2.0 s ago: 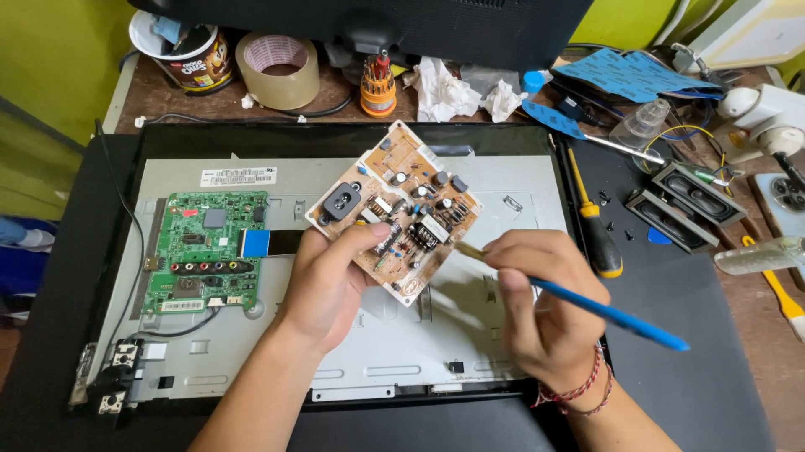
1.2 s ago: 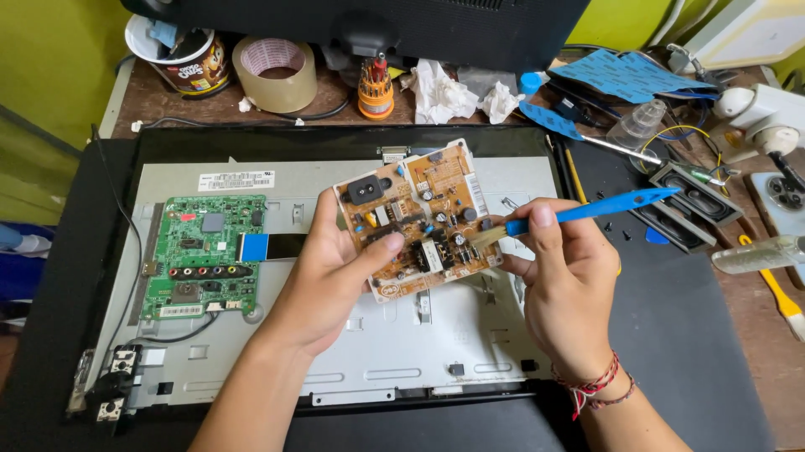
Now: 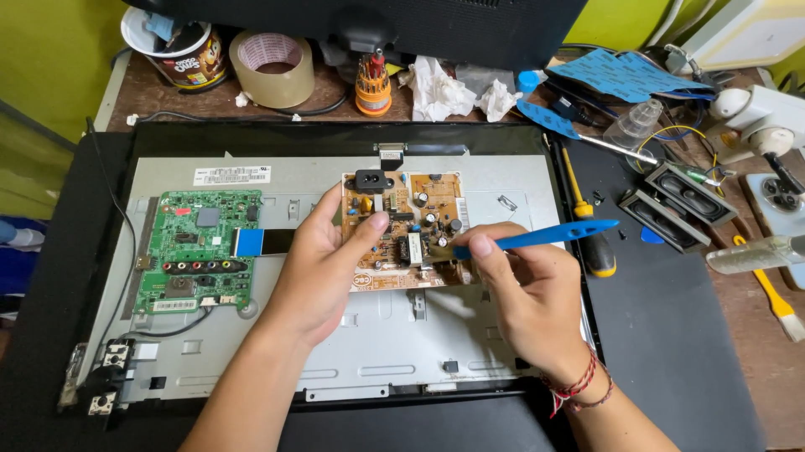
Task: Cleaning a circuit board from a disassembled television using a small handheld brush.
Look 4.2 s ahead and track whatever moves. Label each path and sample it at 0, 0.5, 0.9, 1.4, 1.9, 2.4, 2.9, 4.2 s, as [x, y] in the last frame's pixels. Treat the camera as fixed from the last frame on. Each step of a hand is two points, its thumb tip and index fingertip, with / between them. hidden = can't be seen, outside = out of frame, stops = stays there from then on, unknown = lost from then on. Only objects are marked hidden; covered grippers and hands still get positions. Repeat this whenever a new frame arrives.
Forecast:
tan power supply circuit board: [406, 231] [407, 234] [406, 236] [405, 236] [410, 239] [400, 231] [396, 218] [410, 216]
small blue-handled brush: [522, 240] [528, 247] [543, 242] [528, 282] [534, 265] [509, 252] [493, 268] [487, 257]
left hand: [385, 216]/[378, 183] [382, 215]/[384, 189] [380, 214]/[344, 196] [382, 215]/[381, 200] [388, 217]/[387, 198] [386, 214]/[358, 176] [385, 218]/[369, 180] [406, 229]/[407, 202]
right hand: [479, 241]/[457, 248] [487, 244]/[464, 247] [500, 239]/[476, 246] [475, 266]/[459, 254] [485, 246]/[472, 242] [468, 253]/[462, 264] [447, 258]/[437, 248] [459, 249]/[446, 247]

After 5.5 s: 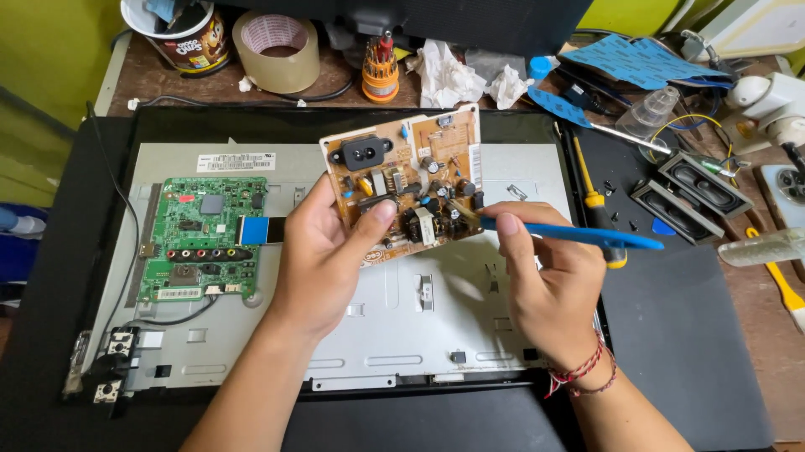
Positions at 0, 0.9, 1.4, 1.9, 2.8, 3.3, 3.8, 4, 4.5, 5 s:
tan power supply circuit board: [404, 186] [378, 173] [389, 180] [391, 179] [408, 192] [404, 192] [395, 192] [386, 187] [403, 191] [406, 198]
small blue-handled brush: [558, 232] [530, 249] [551, 253] [570, 205] [552, 197] [551, 204] [539, 264] [516, 264] [509, 244] [525, 250]
left hand: [390, 205]/[384, 159] [366, 187]/[356, 153] [374, 193]/[367, 159] [359, 193]/[357, 151] [380, 208]/[379, 158] [382, 207]/[377, 161] [380, 201]/[376, 163] [370, 195]/[363, 161] [393, 208]/[388, 176] [403, 217]/[393, 178]
right hand: [511, 219]/[488, 217] [481, 235]/[467, 243] [500, 230]/[491, 223] [545, 215]/[507, 232] [480, 239]/[526, 251] [521, 226]/[483, 206] [492, 246]/[483, 234] [478, 247]/[465, 245] [475, 241]/[469, 255] [483, 233]/[474, 235]

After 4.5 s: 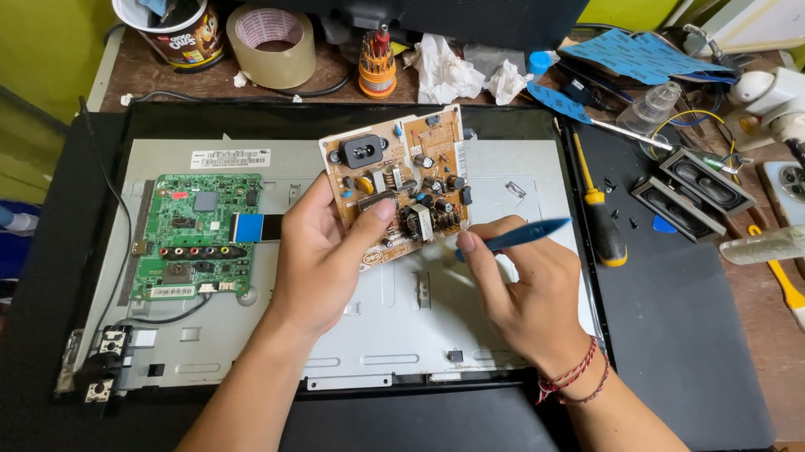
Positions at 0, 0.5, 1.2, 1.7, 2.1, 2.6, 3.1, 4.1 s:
tan power supply circuit board: [398, 186] [400, 193] [407, 196] [405, 192] [402, 189] [412, 195] [421, 205] [429, 212]
small blue-handled brush: [506, 240] [521, 246] [531, 245] [544, 255] [550, 242] [568, 224] [588, 250] [547, 249]
left hand: [387, 203]/[382, 171] [397, 213]/[387, 173] [402, 214]/[399, 176] [400, 209]/[394, 171] [397, 211]/[394, 177] [398, 214]/[400, 176] [404, 214]/[405, 177] [418, 224]/[421, 197]
right hand: [471, 237]/[465, 251] [478, 229]/[470, 231] [489, 227]/[479, 229] [495, 231]/[489, 228] [503, 228]/[492, 238] [532, 218]/[502, 246] [536, 230]/[516, 231] [497, 235]/[485, 228]

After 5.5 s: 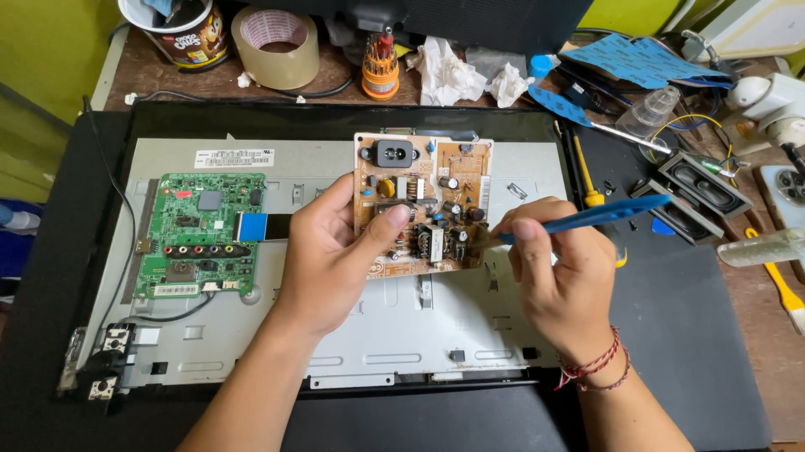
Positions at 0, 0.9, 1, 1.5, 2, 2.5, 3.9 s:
tan power supply circuit board: [421, 205] [415, 201] [411, 198] [408, 197] [391, 187] [398, 170] [416, 184]
small blue-handled brush: [572, 221] [595, 221] [571, 230] [564, 239] [562, 239] [538, 191] [519, 263]
left hand: [403, 212]/[404, 188] [395, 201]/[397, 173] [395, 206]/[393, 176] [388, 198]/[386, 166] [366, 188]/[363, 158] [369, 193]/[379, 160] [399, 211]/[396, 225]
right hand: [531, 215]/[509, 235] [558, 204]/[532, 211] [524, 213]/[507, 214] [515, 225]/[499, 225] [514, 231]/[493, 226] [473, 233]/[513, 238] [488, 250]/[469, 227]

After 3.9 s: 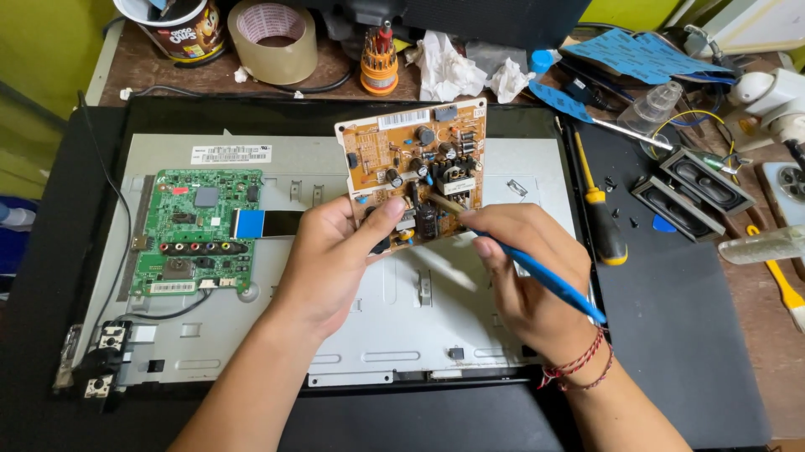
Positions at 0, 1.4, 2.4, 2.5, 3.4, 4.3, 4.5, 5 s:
tan power supply circuit board: [414, 177] [410, 176] [403, 181] [398, 176] [447, 188] [402, 188] stops
small blue-handled brush: [518, 256] [500, 246] [495, 260] [537, 241] [593, 180] [560, 248] [540, 251] [518, 245]
left hand: [397, 205]/[394, 219] [395, 206]/[403, 200] [400, 207]/[407, 176] [391, 205]/[396, 175] [349, 247]/[432, 223] [379, 193]/[391, 185] [378, 193]/[393, 188] [385, 196]/[406, 179]
right hand: [486, 243]/[467, 221] [460, 254]/[460, 278] [462, 263]/[447, 277] [509, 247]/[493, 283] [521, 202]/[566, 222] [504, 228]/[503, 220] [488, 230]/[491, 219] [475, 242]/[472, 248]

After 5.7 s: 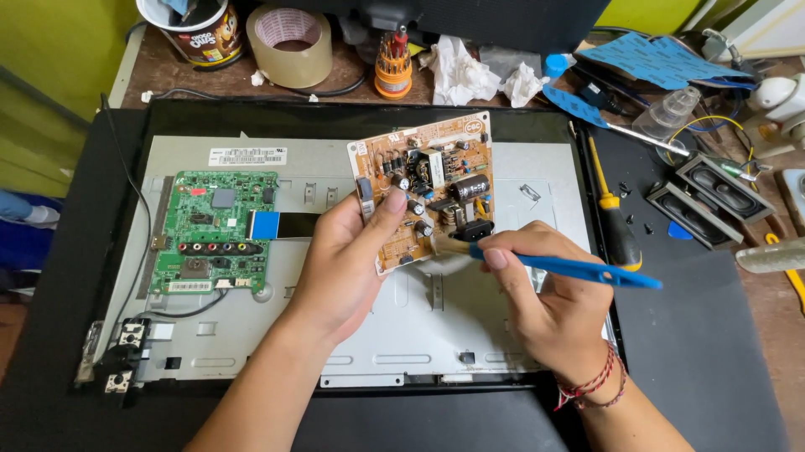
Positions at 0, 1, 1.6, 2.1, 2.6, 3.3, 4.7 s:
tan power supply circuit board: [423, 191] [425, 191] [426, 188] [433, 191] [403, 164] [464, 192] [425, 182]
small blue-handled brush: [548, 264] [498, 296] [487, 305] [482, 303] [548, 197] [604, 184] [548, 253]
left hand: [399, 197]/[414, 189] [402, 202]/[415, 200] [401, 202]/[416, 194] [407, 205]/[419, 198] [368, 185]/[390, 168] [345, 182]/[437, 184] [409, 205]/[413, 179]
right hand: [497, 249]/[488, 249] [457, 287]/[438, 270] [445, 308]/[417, 299] [448, 299]/[424, 271] [483, 230]/[517, 230] [543, 201]/[575, 220] [512, 240]/[495, 232]

